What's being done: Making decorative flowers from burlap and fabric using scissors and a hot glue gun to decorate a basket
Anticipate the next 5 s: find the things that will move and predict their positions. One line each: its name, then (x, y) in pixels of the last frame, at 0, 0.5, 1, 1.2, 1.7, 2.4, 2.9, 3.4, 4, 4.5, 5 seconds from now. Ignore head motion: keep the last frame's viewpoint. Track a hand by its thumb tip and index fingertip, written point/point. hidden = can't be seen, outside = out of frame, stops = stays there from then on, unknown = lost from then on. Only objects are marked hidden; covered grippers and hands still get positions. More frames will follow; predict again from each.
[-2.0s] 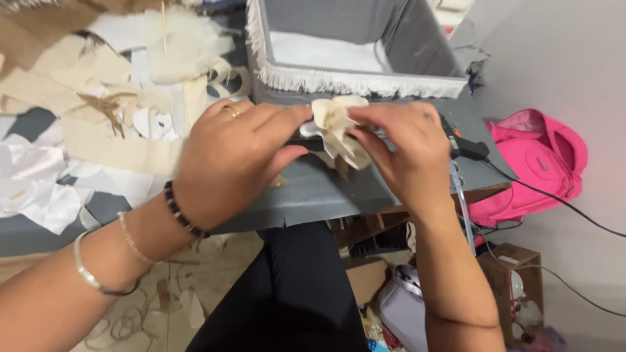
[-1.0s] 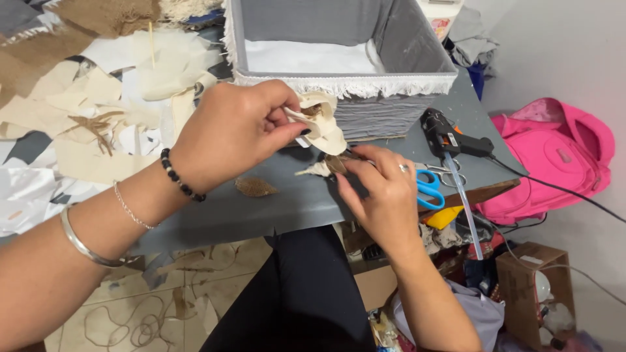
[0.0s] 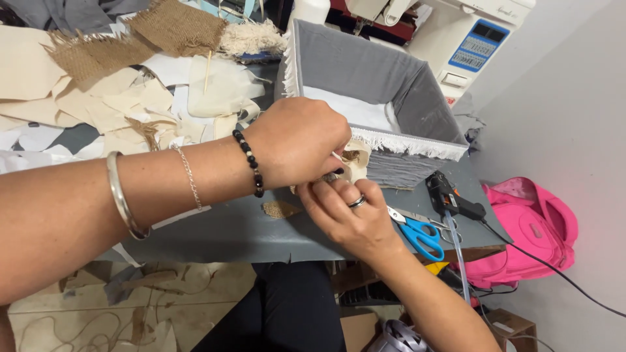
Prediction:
cream fabric flower: (353, 159) (352, 162) (353, 165) (351, 156) (349, 155) (344, 154) (346, 156) (346, 159) (346, 161) (335, 193) (336, 203)
burlap flower with white base: (330, 178) (324, 175) (324, 177) (326, 173) (328, 168) (321, 171) (319, 179) (312, 178) (313, 173) (275, 207) (285, 247)
left hand: (338, 164)/(327, 155) (304, 163)/(316, 161) (305, 162)/(317, 163) (315, 161)/(338, 150) (310, 159)/(335, 149) (303, 164)/(325, 153) (304, 177)/(343, 149) (315, 158)/(349, 146) (306, 153)/(334, 147) (259, 202)/(263, 165) (262, 248)/(263, 212)
right hand: (306, 192)/(305, 191) (323, 191)/(314, 183) (352, 187)/(374, 166) (357, 173)/(361, 170) (356, 173)/(356, 168) (351, 173)/(355, 167) (349, 174)/(352, 168) (347, 175)/(354, 166) (343, 175)/(347, 171) (344, 215)/(352, 200) (321, 265)/(321, 262)

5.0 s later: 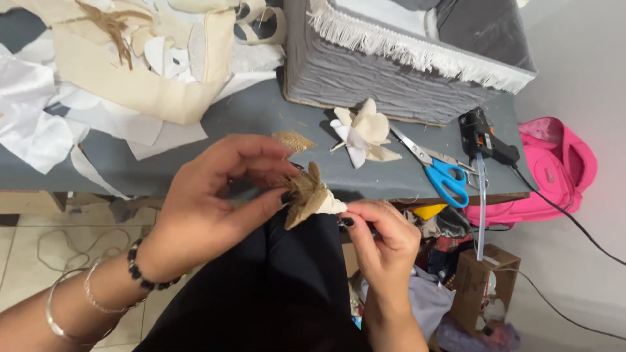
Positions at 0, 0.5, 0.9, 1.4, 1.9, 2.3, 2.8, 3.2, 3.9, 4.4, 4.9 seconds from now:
burlap flower with white base: (311, 197) (320, 280) (320, 291) (321, 302) (322, 287) (322, 285) (318, 275) (309, 250) (312, 264) (365, 269) (384, 269)
left hand: (282, 195)/(284, 152) (307, 274)/(310, 272) (294, 289)/(287, 309) (306, 282)/(311, 298) (313, 282)/(319, 285) (314, 286)/(323, 287) (312, 264)/(310, 267) (327, 264)/(333, 259) outside/(313, 253) (359, 295)/(377, 241) (369, 278)/(382, 270)
right hand: (346, 213)/(346, 209) (326, 281)/(325, 279) (325, 302)/(317, 318) (333, 298)/(327, 328) (332, 292)/(333, 284) (325, 293)/(335, 283) (352, 276)/(349, 301) (340, 298)/(333, 282) (339, 283)/(335, 283) (384, 281)/(393, 270) (425, 271)/(423, 273)

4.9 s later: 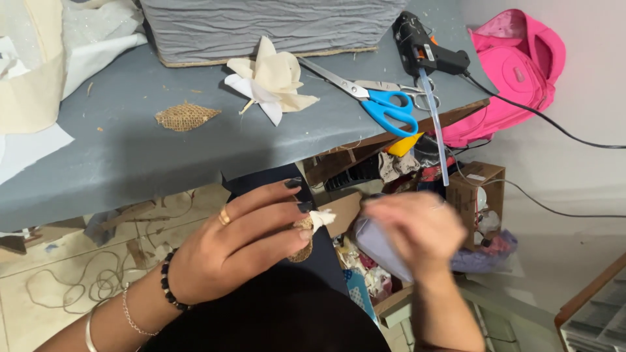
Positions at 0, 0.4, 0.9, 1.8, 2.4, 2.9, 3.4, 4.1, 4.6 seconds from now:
burlap flower with white base: (307, 231) (326, 209) (247, 142) (368, 201) (381, 210) (374, 212) (371, 217) (369, 216) (363, 212)
black hot glue gun: (424, 49) (420, 44) (420, 52) (467, 236) (455, 243) (449, 252) (442, 264) (448, 255) (437, 272)
left hand: (295, 245)/(301, 234) (311, 178)/(353, 165) (198, 91)/(367, 66) (351, 246)/(369, 251) (364, 254)/(371, 253) (359, 254)/(357, 263) (358, 249)/(356, 261) (357, 265)/(361, 267) (350, 249)/(345, 253)
right hand: (373, 215)/(372, 217) (445, 80)/(430, 23) (443, 78)/(432, 35) (456, 259)/(446, 214) (443, 262)/(425, 233) (436, 270)/(425, 240) (435, 275)/(426, 250) (436, 270)/(429, 242) (428, 277)/(424, 254)

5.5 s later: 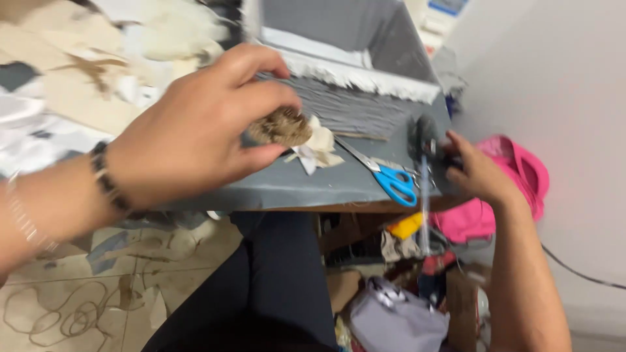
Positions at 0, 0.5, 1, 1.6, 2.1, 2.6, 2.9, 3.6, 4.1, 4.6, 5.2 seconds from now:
cream fabric flower: (317, 147) (317, 147) (304, 146) (305, 146) (307, 146) (307, 146) (307, 146) (309, 144) (315, 114) (320, 117) (326, 123)
burlap flower with white base: (281, 127) (258, 129) (234, 131) (257, 118) (275, 108) (278, 113) (277, 118) (277, 130) (272, 123) (269, 128) (277, 129)
left hand: (275, 155)/(291, 109) (259, 121)/(313, 96) (222, 156)/(247, 87) (266, 129)/(308, 157) (271, 133)/(295, 63) (253, 118)/(293, 82) (249, 100)/(312, 96) (250, 121)/(298, 100) (248, 110)/(299, 97) (283, 114)/(320, 112) (285, 121)/(326, 116)
right hand: (454, 174)/(449, 133) (377, 155)/(379, 153) (312, 161)/(323, 149) (302, 147)/(300, 151) (338, 129)/(334, 124) (377, 155)/(375, 151) (350, 164)/(353, 153) (317, 167)/(321, 162) (320, 138)/(324, 136) (322, 129)/(326, 133) (328, 131)/(332, 134)

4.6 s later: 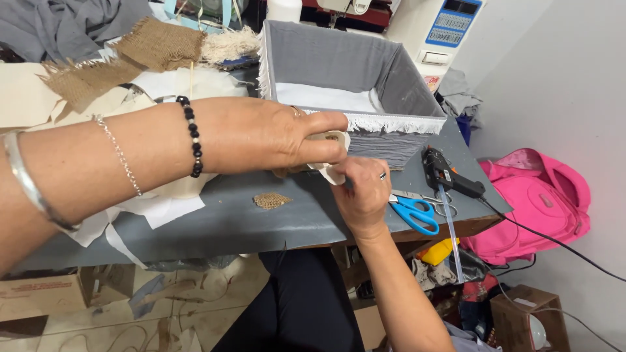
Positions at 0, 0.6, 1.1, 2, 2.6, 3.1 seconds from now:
cream fabric flower: (331, 156) (337, 161) (332, 148) (335, 150) (326, 139) (322, 137)
burlap flower with white base: (286, 171) (293, 171) (301, 151) (287, 185) (296, 161) (294, 153)
left hand: (297, 157)/(330, 152) (300, 163)/(336, 155) (278, 169)/(323, 126) (267, 175)/(319, 157) (272, 171)/(312, 136) (278, 164)/(306, 125)
right hand: (335, 164)/(339, 168) (341, 166)/(344, 168) (336, 165)/(339, 164) (329, 169)/(336, 162) (330, 155)/(333, 152) (333, 154)/(333, 149)

